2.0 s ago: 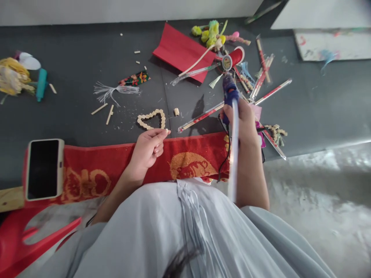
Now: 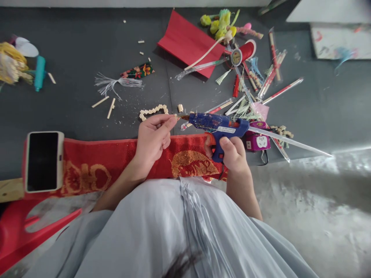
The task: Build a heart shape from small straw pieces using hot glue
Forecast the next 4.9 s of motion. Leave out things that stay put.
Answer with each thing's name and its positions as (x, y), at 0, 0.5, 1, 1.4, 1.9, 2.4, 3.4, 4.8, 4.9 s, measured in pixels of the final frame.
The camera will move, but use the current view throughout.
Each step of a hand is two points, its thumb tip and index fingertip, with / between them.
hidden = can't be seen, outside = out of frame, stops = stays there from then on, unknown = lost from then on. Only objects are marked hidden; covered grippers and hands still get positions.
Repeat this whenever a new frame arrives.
blue hot glue gun: (221, 127) (221, 129) (221, 129) (230, 112) (214, 106) (215, 109) stops
tiny straw piece: (176, 116) (176, 116) (175, 116) (172, 118) (170, 125) (171, 134) hidden (158, 126) (159, 126)
left hand: (181, 119)/(176, 120) (179, 119)/(176, 121) (178, 116)/(174, 120) (174, 118)/(171, 122) (172, 124)/(169, 128) (176, 138)/(168, 140) (151, 131)/(155, 120) (153, 128)/(158, 125) (153, 128)/(158, 125)
right hand: (217, 137)/(215, 152) (218, 138)/(210, 157) (220, 140)/(209, 156) (221, 123)/(225, 115) (216, 117)/(218, 106) (170, 133)/(170, 134) (163, 124)/(162, 126) (160, 126)/(162, 129) (161, 127)/(163, 129)

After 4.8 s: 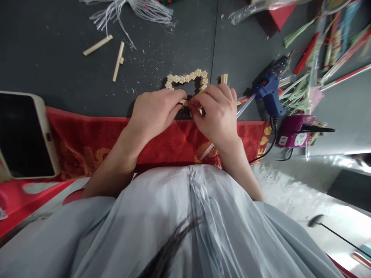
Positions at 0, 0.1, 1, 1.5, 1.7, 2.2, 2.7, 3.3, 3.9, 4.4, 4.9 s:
right hand: (189, 103)/(190, 107) (191, 104)/(190, 108) (190, 104)/(189, 108) (192, 104)/(189, 109) (192, 105)/(190, 109) (192, 105)/(190, 110) (192, 106)/(190, 112) (189, 118)/(189, 120) (201, 108)/(193, 114) (197, 104)/(187, 109) (196, 102)/(187, 112)

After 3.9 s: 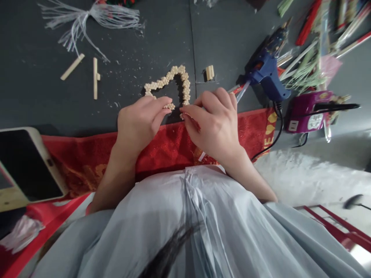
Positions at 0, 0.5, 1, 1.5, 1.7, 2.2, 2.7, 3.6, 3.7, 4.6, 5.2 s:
heart-shaped straw outline: (170, 88) (171, 86) (171, 86) (171, 87) (171, 88) (172, 88) (167, 93) (159, 99) (159, 99) (162, 92) (171, 88)
left hand: (167, 107)/(170, 102) (167, 108)/(169, 101) (166, 109)/(170, 104) (168, 112)/(171, 103) (168, 113)/(170, 101) (147, 106)/(144, 111) (146, 108)/(143, 102) (161, 108)/(154, 113) (161, 110)/(154, 114) (162, 101)/(152, 99) (148, 98)/(143, 93)
right hand: (186, 111)/(182, 117) (182, 107)/(175, 113) (181, 105)/(176, 117) (182, 104)/(177, 115) (183, 106)/(176, 112) (203, 75)/(205, 94) (183, 79)/(170, 79) (155, 87)/(152, 98) (154, 83)/(154, 100) (160, 77)/(164, 87) (178, 70)/(172, 77)

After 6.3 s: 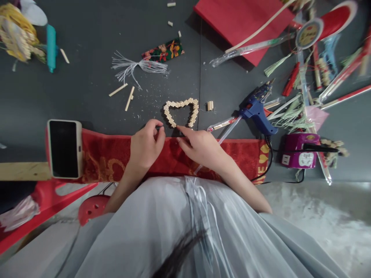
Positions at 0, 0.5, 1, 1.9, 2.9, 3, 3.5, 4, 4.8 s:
heart-shaped straw outline: (181, 112) (181, 112) (181, 112) (181, 112) (181, 112) (181, 112) (181, 112) (189, 111) (190, 109)
left hand: (161, 129)/(161, 126) (161, 128)/(157, 136) (159, 110)/(161, 108) (173, 101)/(169, 101) (146, 14)/(145, 21) (134, 17)/(129, 9) (160, 88)/(166, 77) (184, 116)/(193, 108) (186, 117)/(197, 109)
right hand: (180, 139)/(176, 129) (203, 129)/(205, 140) (211, 118)/(211, 125) (204, 117)/(202, 121) (209, 112)/(208, 118) (212, 110)/(209, 115) (210, 102)/(202, 103) (203, 96)/(195, 100) (202, 94)/(197, 98)

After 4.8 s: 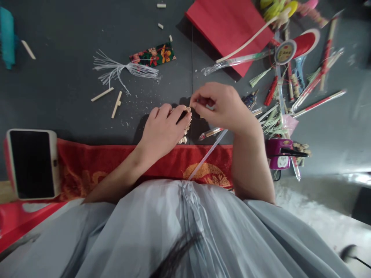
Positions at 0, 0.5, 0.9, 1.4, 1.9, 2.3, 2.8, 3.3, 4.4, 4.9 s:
left hand: (180, 126)/(190, 117) (179, 126)/(190, 116) (181, 125)/(191, 117) (182, 125)/(191, 118) (172, 118)/(182, 111) (170, 116)/(181, 109) (185, 112)/(196, 108) (190, 109)/(190, 108) (184, 109)/(187, 109) (183, 110)/(191, 111)
right hand: (195, 104)/(190, 107) (192, 104)/(189, 108) (191, 105)/(188, 109) (193, 98)/(189, 102) (221, 85)/(222, 92) (207, 117)/(203, 111) (204, 121)/(196, 117) (198, 122)/(190, 115) (234, 112)/(227, 114) (227, 116)/(224, 111)

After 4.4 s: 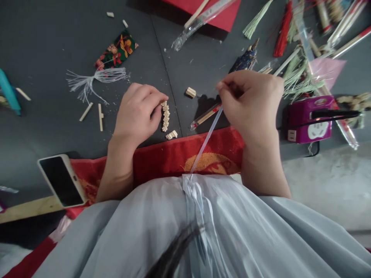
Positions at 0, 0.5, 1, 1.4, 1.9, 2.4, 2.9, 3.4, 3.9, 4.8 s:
heart-shaped straw outline: (163, 114) (164, 115) (160, 114) (160, 112) (162, 111) (163, 112) (164, 110) (163, 112) (147, 118) (150, 114)
left hand: (160, 105)/(167, 102) (161, 105)/(172, 102) (155, 106)/(167, 101) (155, 103)/(165, 98) (155, 102)/(165, 99) (155, 104)/(168, 100) (156, 102)/(164, 98) (156, 104)/(166, 98) (118, 124)/(128, 114) (145, 140)/(153, 128)
right hand: (221, 87)/(215, 92) (212, 97)/(209, 90) (171, 131)/(167, 124) (171, 129)/(171, 133) (203, 107)/(201, 110) (221, 100)/(219, 97) (175, 124)/(174, 124) (211, 100)/(209, 102) (204, 102)/(203, 101) (167, 128)/(162, 121)

